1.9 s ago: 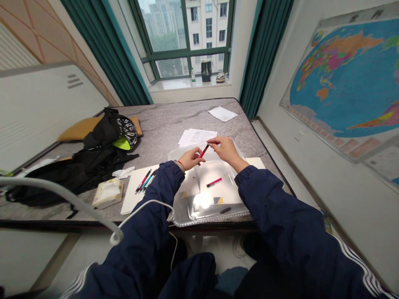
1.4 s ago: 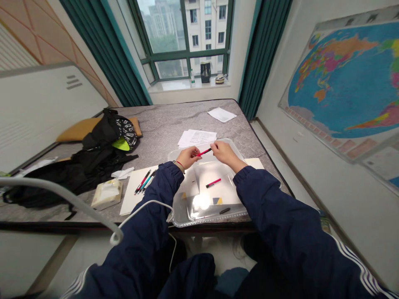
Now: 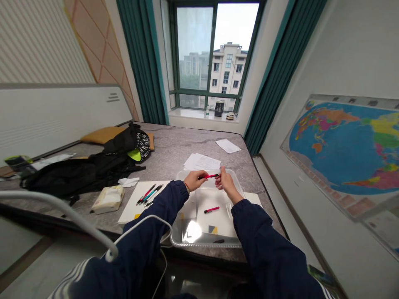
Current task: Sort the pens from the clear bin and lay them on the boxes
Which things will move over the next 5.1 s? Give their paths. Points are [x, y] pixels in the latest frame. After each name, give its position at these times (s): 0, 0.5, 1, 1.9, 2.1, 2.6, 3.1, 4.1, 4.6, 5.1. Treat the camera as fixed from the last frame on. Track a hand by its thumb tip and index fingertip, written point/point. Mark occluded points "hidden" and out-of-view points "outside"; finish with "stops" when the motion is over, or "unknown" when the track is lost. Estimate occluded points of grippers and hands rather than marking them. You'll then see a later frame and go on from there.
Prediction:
red pen with black grip: [211, 176] [173, 192] [145, 205] hidden hidden hidden hidden hidden hidden hidden
red pen barrel: [212, 209] [212, 209] [212, 209] [212, 209] [212, 209] [212, 209] [213, 206] [204, 184] [203, 188] [203, 190]
thin white pen refill: hidden hidden hidden hidden hidden hidden hidden [211, 212] [208, 229] [211, 233]
left hand: [206, 179]/[208, 177] [166, 191]/[170, 188] [146, 199]/[149, 201] [162, 205]/[168, 202] [160, 204]/[167, 203] [210, 194]/[212, 193] [211, 212]/[209, 207] [203, 187]/[203, 189] [201, 193]/[200, 193] [203, 195]/[202, 197]
right hand: [222, 166]/[214, 178] [201, 210]/[204, 199] [202, 209]/[203, 200] [203, 213]/[203, 197] [205, 214]/[203, 197] [212, 212]/[205, 198] [210, 205]/[205, 196] [214, 215]/[214, 214] [220, 238]/[217, 235] [220, 244]/[219, 238]

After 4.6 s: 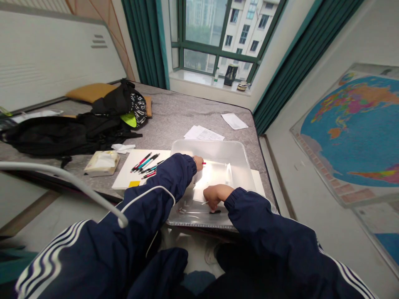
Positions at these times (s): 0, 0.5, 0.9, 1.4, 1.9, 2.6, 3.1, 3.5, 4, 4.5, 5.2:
red pen barrel: [203, 163] [204, 164] [205, 162] [205, 158] [209, 150] [209, 145] [209, 142] [203, 137] stops
black pen grip section: [215, 212] [215, 212] [214, 212] [206, 181] [217, 150] [218, 145] [217, 147] [208, 138] [208, 138] [208, 138] [213, 138]
thin white pen refill: [205, 203] [208, 206] [207, 206] [209, 176] [226, 148] [229, 146] [211, 168] [197, 186] [182, 209] [183, 209] [217, 154]
left hand: [202, 167]/[200, 167] [203, 169]/[201, 171] [201, 167]/[202, 168] [202, 164]/[203, 166] [209, 157]/[210, 158] [217, 147]/[211, 154] [216, 143]/[214, 146] [208, 136]/[208, 138] [209, 137]/[209, 138] [208, 136]/[208, 137] [215, 140]/[215, 138]
right hand: [216, 212]/[214, 209] [216, 218]/[215, 212] [217, 217]/[213, 213] [210, 186]/[207, 185] [219, 149]/[219, 146] [221, 145]/[222, 145] unknown

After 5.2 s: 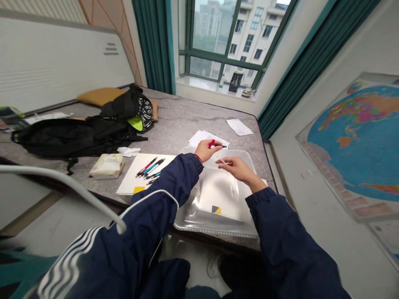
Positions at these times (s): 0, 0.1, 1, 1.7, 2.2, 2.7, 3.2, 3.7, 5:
red pen barrel: [212, 144] [214, 145] [218, 148] [211, 144] [217, 152] [220, 160] [219, 157] stops
black pen grip section: [219, 145] [222, 147] [226, 151] [219, 147] [224, 155] [225, 164] [221, 160] stops
thin white pen refill: [224, 162] [237, 151] [240, 147] [229, 152] [230, 154] [229, 160] [228, 156] stops
left hand: [222, 147]/[221, 145] [223, 149]/[223, 147] [227, 154]/[227, 152] [219, 150]/[220, 147] [224, 158]/[226, 156] [226, 168]/[227, 166] [222, 161]/[224, 160] stops
right hand: [218, 166]/[216, 166] [231, 151]/[228, 153] [237, 144]/[231, 146] [228, 153]/[228, 152] [232, 148]/[227, 153] [231, 147]/[224, 153] [210, 171]/[216, 182] [193, 215]/[185, 215] [193, 217]/[188, 217]

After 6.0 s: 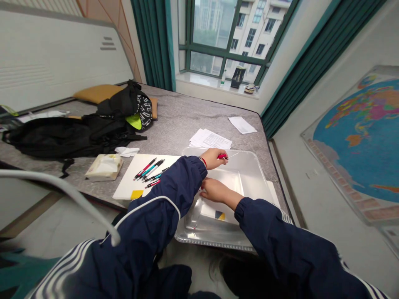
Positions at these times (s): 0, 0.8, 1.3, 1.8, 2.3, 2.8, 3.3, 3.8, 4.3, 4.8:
red pen barrel: [222, 156] [220, 151] [210, 137] [214, 138] [215, 139] [213, 138] stops
black pen grip section: [225, 159] [224, 159] [222, 141] [225, 143] [226, 144] [225, 143] [222, 139] [221, 139] [224, 141] [226, 140]
thin white pen refill: [231, 156] [227, 153] [213, 131] [218, 133] [220, 134] [218, 133] [214, 129] [213, 128] [217, 130] [219, 129]
left hand: [227, 160]/[228, 159] [228, 153]/[229, 155] [222, 134]/[220, 137] [226, 135]/[222, 139] [228, 136]/[225, 139] [226, 136]/[223, 139] [222, 132]/[220, 135] [222, 131]/[220, 135] [225, 134]/[222, 136] [225, 135]/[226, 133]
right hand: [202, 193]/[199, 189] [202, 190]/[198, 192] [238, 148]/[240, 147] [229, 149]/[230, 148] [230, 145]/[228, 151] [230, 152]/[230, 148] [230, 151]/[232, 150] [227, 160]/[227, 154] [231, 147]/[233, 151] [230, 150]/[233, 148]

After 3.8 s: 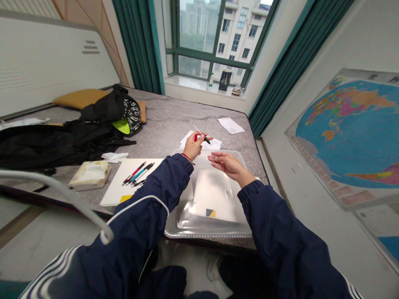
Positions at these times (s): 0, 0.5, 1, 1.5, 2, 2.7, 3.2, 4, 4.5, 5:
red pen barrel: [196, 138] [198, 139] [197, 139] [198, 140] [199, 140] [200, 141] [199, 140] [198, 141] [206, 149] [209, 154]
black pen grip section: [207, 140] [209, 141] [211, 141] [214, 143] [214, 143] [214, 145] [214, 144] [211, 144] [214, 154] [212, 161]
thin white pen refill: [198, 130] [202, 131] [204, 131] [206, 134] [206, 132] [207, 134] [207, 133] [206, 135] [215, 145] [214, 153]
left hand: [207, 133]/[206, 136] [209, 135]/[208, 137] [209, 136]/[211, 135] [211, 138]/[214, 136] [211, 138]/[214, 136] [213, 139]/[215, 138] [212, 139]/[215, 137] [211, 139]/[212, 138] [216, 152]/[218, 152] [215, 158]/[218, 159]
right hand: [213, 159]/[214, 154] [217, 147]/[218, 151] [216, 150]/[218, 148] [217, 148]/[218, 149] [216, 149]/[216, 150] [218, 145]/[215, 150] [218, 145]/[217, 152] [217, 150]/[215, 159] [190, 225]/[182, 223] [185, 224]/[183, 227]

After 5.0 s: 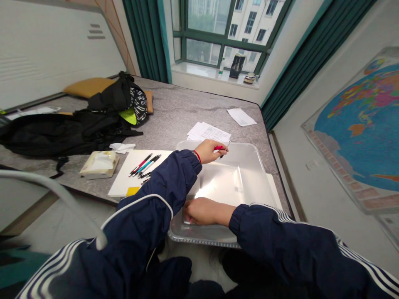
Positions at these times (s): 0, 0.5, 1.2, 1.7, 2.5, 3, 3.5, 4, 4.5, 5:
red pen barrel: [219, 148] [220, 147] [218, 145] [218, 146] [219, 148] [220, 148] [220, 149] [220, 160] [220, 153] [220, 149]
black pen grip section: [222, 155] [223, 155] [221, 155] [221, 155] [221, 158] [223, 159] [220, 156] [216, 163] [216, 160] [218, 156]
left hand: [226, 152]/[228, 153] [226, 153]/[228, 153] [225, 152]/[225, 151] [225, 152]/[224, 152] [224, 153]/[225, 155] [226, 153]/[226, 155] [224, 152]/[223, 156] [214, 163]/[213, 166] [221, 157]/[221, 158] [222, 153]/[223, 154]
right hand: [191, 219]/[190, 221] [191, 222]/[185, 224] [205, 193]/[202, 194] [201, 195]/[198, 196] [190, 208]/[186, 209] [233, 145]/[234, 144] [225, 151]/[226, 152] [226, 162]/[224, 162] [231, 144]/[232, 147] [199, 217]/[192, 212]

